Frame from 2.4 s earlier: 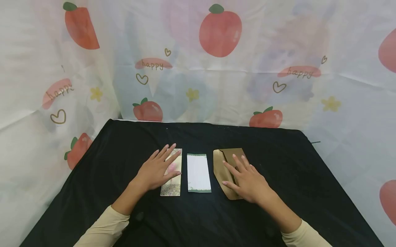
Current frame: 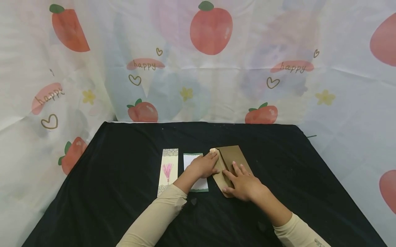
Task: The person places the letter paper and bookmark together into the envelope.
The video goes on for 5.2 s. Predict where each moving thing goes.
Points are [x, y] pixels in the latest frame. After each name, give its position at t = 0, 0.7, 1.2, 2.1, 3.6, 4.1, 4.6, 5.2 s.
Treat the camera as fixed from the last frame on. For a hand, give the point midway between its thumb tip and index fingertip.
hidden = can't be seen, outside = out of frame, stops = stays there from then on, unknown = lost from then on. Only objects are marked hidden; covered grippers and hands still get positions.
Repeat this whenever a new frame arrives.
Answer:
left hand: [226, 163] [226, 163] [226, 164] [222, 169] [193, 159] [197, 164] stops

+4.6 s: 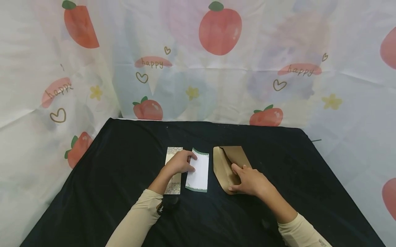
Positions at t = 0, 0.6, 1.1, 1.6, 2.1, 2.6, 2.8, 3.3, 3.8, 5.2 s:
white folded letter paper with green edges: [198, 171] [198, 173] [198, 172] [198, 170] [198, 168] [200, 166] [202, 166] [206, 166] [211, 167] [220, 167]
left hand: [203, 165] [203, 164] [204, 165] [204, 162] [204, 159] [206, 158] [207, 157] [209, 158] [213, 159] [222, 160]

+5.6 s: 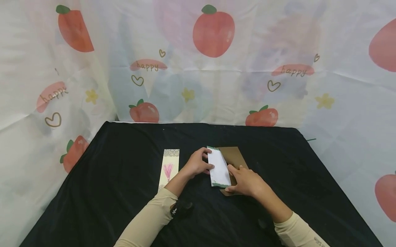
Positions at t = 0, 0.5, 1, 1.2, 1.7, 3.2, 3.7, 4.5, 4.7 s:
white folded letter paper with green edges: [218, 167] [220, 167] [220, 167] [221, 167] [223, 168] [226, 169] stops
left hand: [219, 160] [221, 160] [222, 160] [222, 159] [223, 159] [228, 158] [229, 157] stops

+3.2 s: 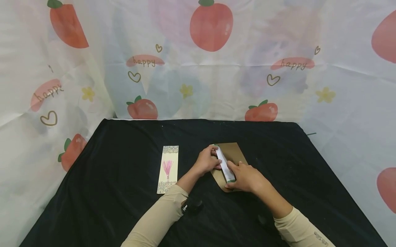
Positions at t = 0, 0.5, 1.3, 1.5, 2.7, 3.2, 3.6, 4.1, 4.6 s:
left hand: [228, 154] [229, 153] [230, 153] [231, 153] [222, 154] [212, 155] [201, 154] [191, 151] [171, 146]

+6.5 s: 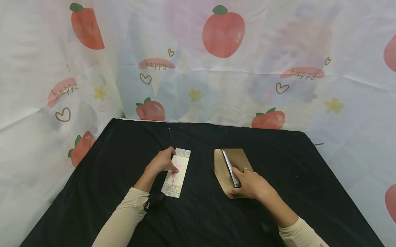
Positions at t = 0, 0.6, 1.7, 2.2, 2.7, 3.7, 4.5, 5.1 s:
cream bookmark with pink tassel: [176, 172] [177, 171] [176, 168] [178, 168] [185, 169] [206, 170] [216, 172] [217, 173]
left hand: [183, 162] [187, 163] [187, 159] [189, 157] [197, 158] [214, 156] [222, 160] [223, 161]

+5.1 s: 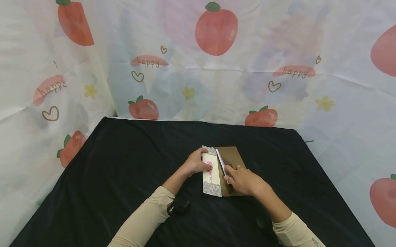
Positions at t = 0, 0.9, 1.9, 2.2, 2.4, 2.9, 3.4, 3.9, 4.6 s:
cream bookmark with pink tassel: [211, 171] [215, 170] [219, 171] [219, 171] stops
left hand: [217, 159] [218, 157] [221, 158] [221, 159] [223, 158] [225, 156] stops

